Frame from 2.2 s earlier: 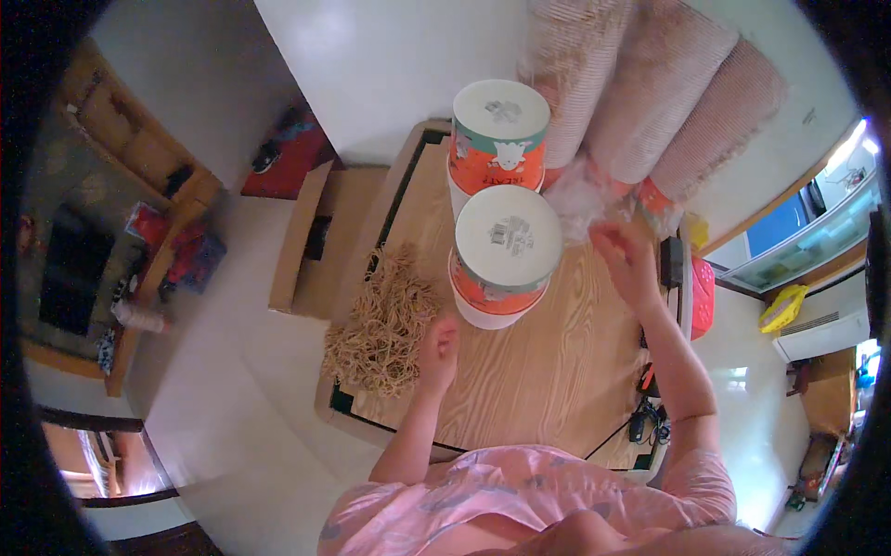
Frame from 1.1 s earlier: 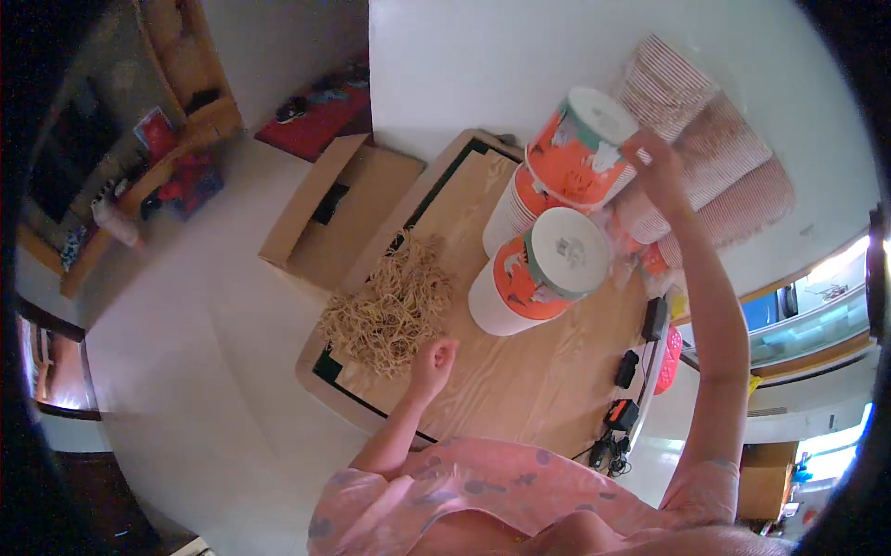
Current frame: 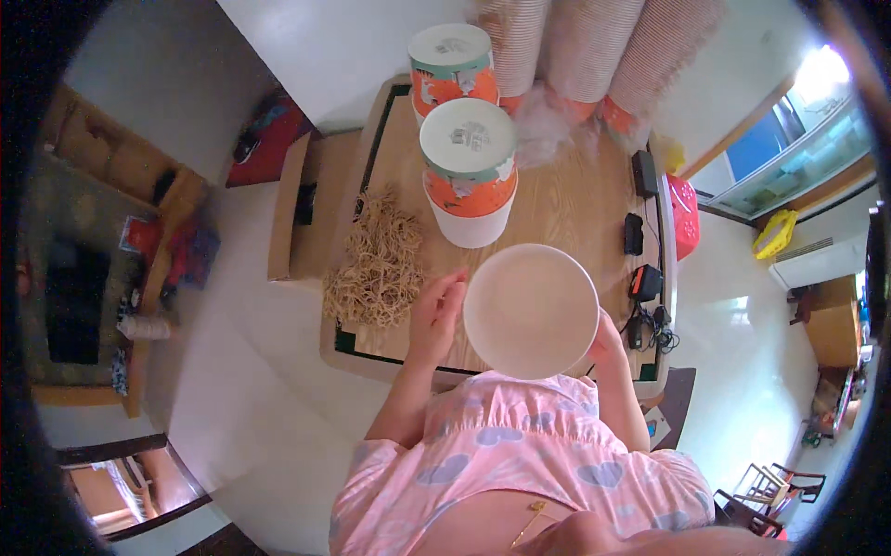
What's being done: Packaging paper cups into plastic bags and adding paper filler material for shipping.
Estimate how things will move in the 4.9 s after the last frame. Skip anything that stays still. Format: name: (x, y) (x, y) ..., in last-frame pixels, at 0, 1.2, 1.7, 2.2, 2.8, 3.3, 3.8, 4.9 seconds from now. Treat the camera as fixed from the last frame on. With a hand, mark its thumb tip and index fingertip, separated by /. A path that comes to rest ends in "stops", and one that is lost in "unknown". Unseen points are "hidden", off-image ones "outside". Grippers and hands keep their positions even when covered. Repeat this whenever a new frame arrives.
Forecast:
orange and green paper bucket cup: (532, 311) (537, 320) (497, 330) (501, 331) (504, 339) (505, 340) (498, 342) (495, 307)
left hand: (457, 288)/(463, 277) (489, 344)/(472, 313) (482, 352)/(480, 325) (493, 358)/(486, 329) (491, 358)/(492, 337) (500, 367)/(504, 338) (506, 355)/(510, 335) (451, 298)/(439, 280)
right hand: (581, 303)/(572, 300) (575, 318)/(572, 304) (515, 381)/(507, 335) (517, 378)/(510, 336) (524, 364)/(518, 336) (529, 356)/(526, 343) (532, 343)/(528, 333) (513, 378)/(512, 376)

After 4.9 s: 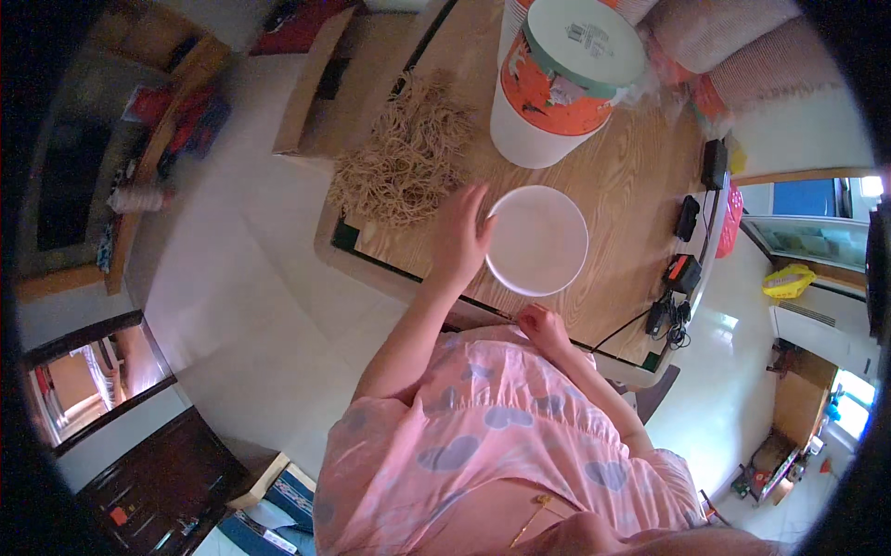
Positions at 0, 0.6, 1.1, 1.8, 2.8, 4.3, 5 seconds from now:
tan paper cord: hidden hidden hidden hidden (374, 85) (490, 270) (482, 266)
left hand: (490, 218)/(483, 192) (401, 402)/(397, 397) (411, 400)/(405, 392) (395, 277)/(393, 276) (332, 54)/(333, 56) (457, 272)/(453, 267) (527, 296)/(527, 285)
right hand: (523, 322)/(522, 319) (524, 326)/(522, 321) (571, 378)/(570, 370) (572, 294)/(574, 296) (580, 275)/(580, 278) (561, 288)/(563, 280) (543, 302)/(543, 294)

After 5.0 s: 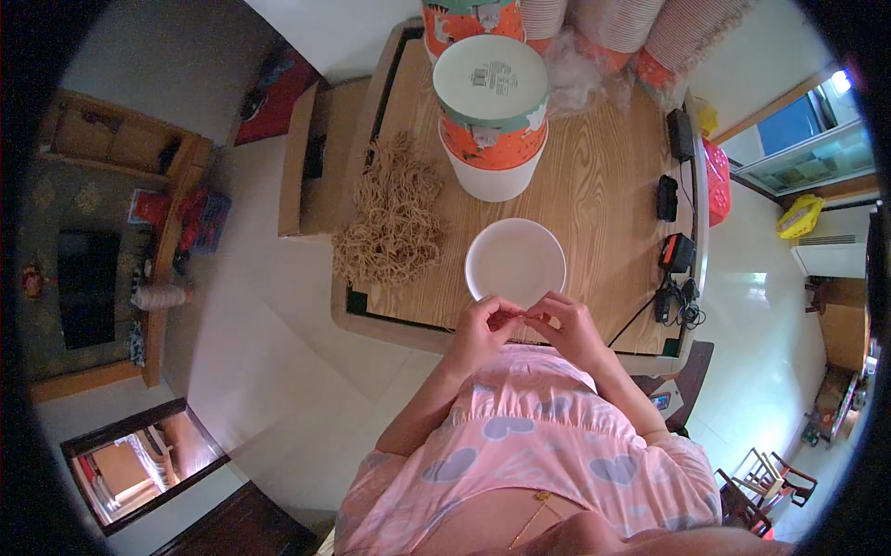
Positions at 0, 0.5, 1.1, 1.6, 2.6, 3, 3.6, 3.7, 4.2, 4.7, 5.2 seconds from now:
orange and green paper bucket cup: (515, 267) (515, 267) (515, 267) (515, 267) (515, 267) (515, 267) (515, 267) (515, 267) (515, 267) (519, 303) (521, 314)
tan paper cord: (471, 304) (471, 309) (469, 306) (470, 315) (473, 330) (472, 329) (474, 331) (474, 331) (473, 330) hidden hidden
left hand: (519, 321)/(516, 311) (519, 320)/(521, 315) (518, 317)/(518, 311) (529, 315)/(529, 309) (537, 286)/(533, 284) (538, 283)/(536, 284) (542, 283)/(539, 283) (542, 283)/(539, 283) (541, 284)/(539, 282) (554, 282)/(548, 274) (528, 264)/(525, 259)
right hand: (532, 323)/(530, 316) (539, 315)/(537, 316) (539, 319)/(540, 310) (546, 315)/(545, 315) (561, 273)/(555, 261) (562, 281)/(558, 275) (559, 288)/(557, 282) (559, 287)/(559, 283) (556, 288)/(554, 280) (554, 265)/(552, 262) (544, 270)/(542, 265)

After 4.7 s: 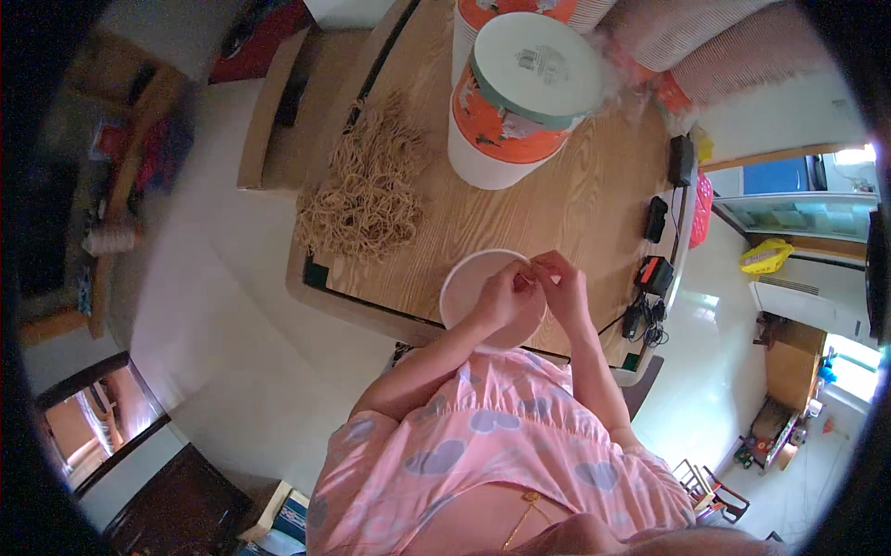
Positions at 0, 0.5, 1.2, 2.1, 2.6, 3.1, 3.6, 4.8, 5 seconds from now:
orange and green paper bucket cup: (491, 300) (494, 313) (493, 318) (517, 325) (515, 327) (516, 326) (515, 327) (520, 325) (522, 324)
tan paper cord: hidden hidden (483, 314) (508, 275) (457, 272) stops
left hand: (533, 284)/(527, 275) (513, 265)/(510, 258) (497, 277)/(498, 270) (517, 278)/(512, 274) (519, 272)/(514, 267) (514, 268)/(511, 268) stops
right hand: (537, 269)/(536, 265) (527, 273)/(525, 267) (523, 275)/(521, 269) (530, 257)/(530, 254) (526, 262)/(524, 259) (537, 249)/(532, 249) (532, 254)/(535, 258) (530, 266)/(528, 257) (533, 261)/(533, 258)

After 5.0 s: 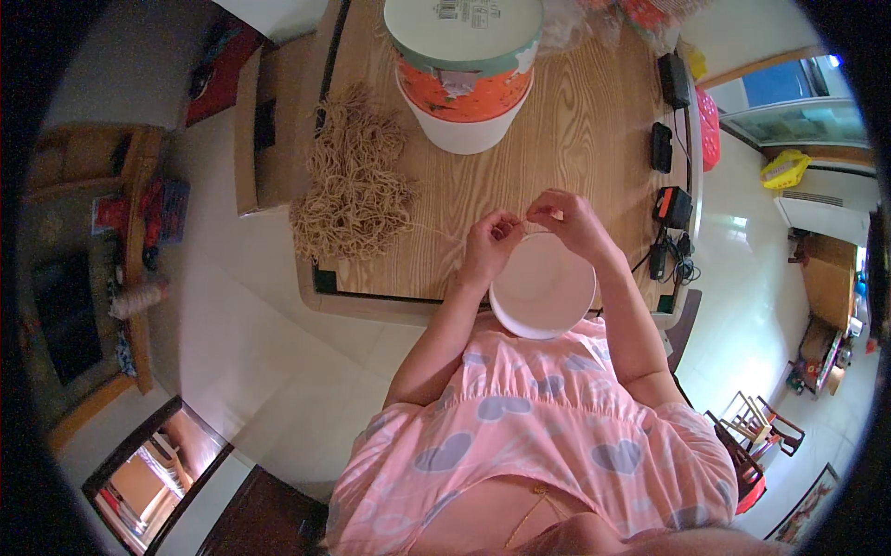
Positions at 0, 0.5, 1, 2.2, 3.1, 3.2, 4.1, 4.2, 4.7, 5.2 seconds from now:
tan paper cord: (458, 240) (459, 240) (527, 228) (529, 231) (521, 233) (520, 233) (452, 244) (452, 244) (454, 240) (503, 235)
right hand: (534, 218)/(534, 214) (535, 212)/(542, 214) (533, 215)/(534, 214) (534, 214)/(535, 217) (534, 235)/(530, 229) stops

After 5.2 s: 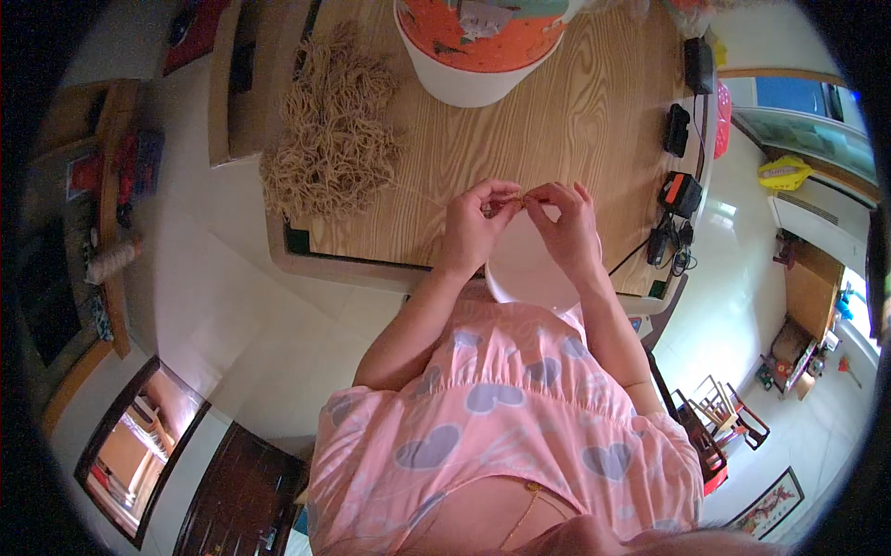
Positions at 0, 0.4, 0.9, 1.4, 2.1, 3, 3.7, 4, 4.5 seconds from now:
tan paper cord: (501, 203) (446, 203) (502, 202) (438, 204) (494, 201) (494, 203) (497, 197) (501, 187) (506, 182)
left hand: (517, 202)/(515, 191) (511, 203)/(512, 194) (491, 199)/(492, 193) (517, 202)/(517, 199) (485, 196)/(488, 190) (493, 203)/(489, 191) (493, 176)/(488, 171) (496, 174)/(494, 167) (501, 172)/(495, 172)
right hand: (531, 203)/(531, 200) (531, 203)/(529, 199) (534, 199)/(530, 193) (533, 201)/(529, 196) (511, 200)/(512, 194) (511, 200)/(514, 196) (516, 190)/(517, 187) (513, 174)/(515, 182) (522, 182)/(525, 190)

